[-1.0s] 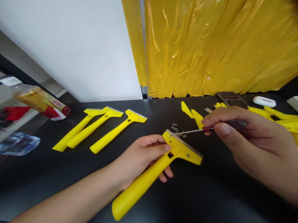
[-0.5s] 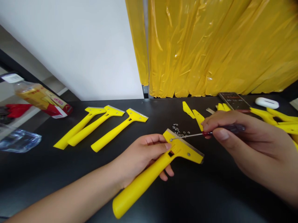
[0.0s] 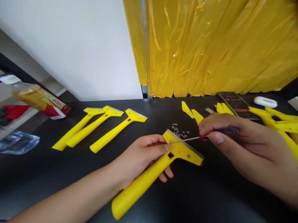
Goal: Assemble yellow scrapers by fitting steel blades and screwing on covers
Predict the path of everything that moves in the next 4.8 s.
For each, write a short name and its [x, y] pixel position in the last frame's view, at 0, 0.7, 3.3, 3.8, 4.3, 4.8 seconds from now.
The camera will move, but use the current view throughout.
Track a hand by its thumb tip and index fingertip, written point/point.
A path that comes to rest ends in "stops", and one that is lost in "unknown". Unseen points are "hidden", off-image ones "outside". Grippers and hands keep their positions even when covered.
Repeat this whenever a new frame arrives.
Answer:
small screwdriver: [207, 136] [208, 136] hidden hidden [234, 143] [218, 149]
left hand: [174, 147]/[174, 149] [175, 147]/[174, 148] [172, 146]/[171, 148] stops

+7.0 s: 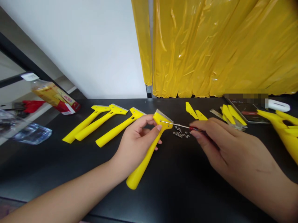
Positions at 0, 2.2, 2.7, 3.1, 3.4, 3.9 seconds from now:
yellow scraper with steel blade: [149, 155] [134, 133] stops
small screwdriver: [193, 128] hidden [215, 111] [218, 113] [221, 116] [215, 130]
yellow scraper handle: hidden hidden [167, 157] [170, 164] [167, 167] [169, 169]
yellow cover plate: [201, 116] [201, 116] [201, 116] [206, 121] [211, 127] [220, 144]
left hand: [166, 126]/[160, 123] [183, 139]/[180, 126] [179, 125]/[174, 137] [186, 145]/[187, 149] [187, 146]/[188, 151] [191, 149]/[189, 155]

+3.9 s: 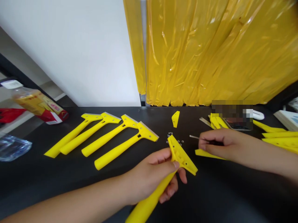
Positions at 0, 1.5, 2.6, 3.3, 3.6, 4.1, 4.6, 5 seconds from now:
small screwdriver: [205, 140] [216, 121] [201, 160] [211, 154] [214, 152] [221, 147] [201, 148] [200, 149]
yellow scraper handle: [163, 184] [163, 189] [161, 202] [161, 199] [160, 201] [160, 198] [156, 189] [157, 189]
yellow cover plate: [210, 154] [232, 159] [232, 159] [222, 163] [218, 164] [216, 164] [182, 149] [179, 148]
steel blade: hidden [206, 135] [194, 176] [190, 176] [190, 175] [189, 174] [180, 160] [180, 160]
left hand: [183, 161]/[182, 168] [186, 163]/[183, 170] [193, 175]/[181, 191] [194, 174]/[182, 190] [193, 174]/[181, 190] [191, 172]/[182, 190] [178, 155]/[176, 168] [178, 156]/[174, 173]
right hand: [196, 147]/[208, 155] [200, 128]/[202, 133] [182, 167]/[193, 173] unknown

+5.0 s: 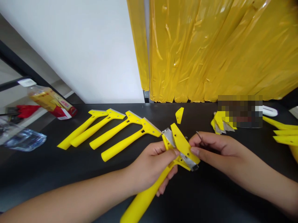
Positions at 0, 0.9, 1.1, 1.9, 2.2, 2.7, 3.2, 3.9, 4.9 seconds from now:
small screwdriver: [204, 144] [198, 150] [197, 150] [203, 148] [209, 148] [200, 140] [209, 141] [199, 163] [203, 142]
yellow scraper handle: [159, 180] [159, 184] [160, 184] [166, 163] [162, 181] [154, 173] [157, 179] [155, 170] [160, 177]
yellow cover plate: [183, 143] [178, 154] [178, 154] [182, 147] [179, 146] [168, 137] [174, 143] [167, 137] [175, 144]
steel blade: [183, 154] [182, 147] [182, 148] [186, 140] [183, 140] [170, 132] [176, 137] [169, 130] [179, 137]
left hand: [181, 150]/[177, 166] [183, 154]/[178, 163] [185, 156]/[179, 160] [177, 158]/[173, 132] [186, 149]/[181, 162] [173, 139]/[170, 156] [179, 146]/[175, 162] [171, 138]/[169, 156] [179, 146]/[176, 164]
right hand: [189, 148]/[192, 158] [183, 156]/[192, 164] [182, 156]/[191, 163] [191, 161]/[199, 167] [194, 151]/[201, 162] [191, 141]/[188, 141] [188, 148]/[192, 151] [186, 163]/[182, 162] [191, 147]/[194, 153]

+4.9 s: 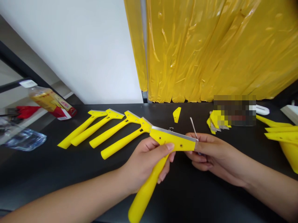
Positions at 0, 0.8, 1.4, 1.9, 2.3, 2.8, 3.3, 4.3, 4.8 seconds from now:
small screwdriver: [197, 139] [199, 143] [202, 138] [198, 136] [199, 129] [195, 123] [193, 127] [203, 128] [202, 127]
yellow scraper handle: [156, 171] [154, 170] [153, 170] [149, 163] [147, 160] [145, 157] [145, 158] [147, 164] [147, 164]
yellow cover plate: [172, 141] [171, 140] [169, 140] [162, 131] [157, 129] [154, 126] [155, 127] [162, 135] [163, 135]
steel blade: [174, 134] [173, 133] [171, 133] [164, 126] [158, 123] [155, 121] [156, 121] [164, 129] [165, 130]
left hand: [174, 142]/[172, 159] [174, 142]/[168, 156] [172, 141]/[172, 159] [166, 134]/[165, 152] [161, 129]/[160, 145] [159, 127]/[158, 142] [159, 128]/[159, 142] [164, 136]/[161, 149] [164, 136]/[161, 151]
right hand: [186, 143]/[189, 149] [193, 147]/[189, 151] [188, 144]/[192, 150] [189, 129]/[189, 140] [194, 129]/[194, 126] [196, 124]/[192, 123] [192, 125]/[190, 129] [210, 122]/[205, 125] [207, 121]/[204, 126]

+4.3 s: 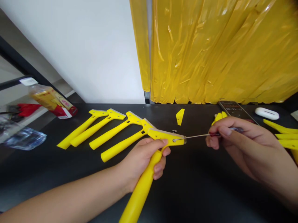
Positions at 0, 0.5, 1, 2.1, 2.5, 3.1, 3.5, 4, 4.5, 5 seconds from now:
small screwdriver: [212, 134] [211, 133] [210, 134] [213, 141] [195, 145] [194, 146] [194, 146] [194, 147] [193, 145] [203, 143]
yellow cover plate: [166, 139] [167, 139] [167, 139] [163, 135] [162, 134] [162, 135] [162, 135] [162, 135] [162, 134] [161, 133]
steel blade: [168, 133] [169, 134] [169, 133] [165, 129] [163, 129] stops
small silver screw: [174, 141] [175, 140] [175, 141] [169, 158] [169, 158] [169, 158] [168, 156] [169, 156] [168, 154] [173, 151]
right hand: [220, 128]/[213, 132] [217, 128]/[212, 132] [215, 129]/[210, 133] [216, 133]/[212, 140] [194, 141]/[194, 151] [192, 140]/[193, 149] [192, 141]/[192, 149] [192, 141]/[193, 150] [192, 140]/[192, 149] [203, 138]/[203, 147]

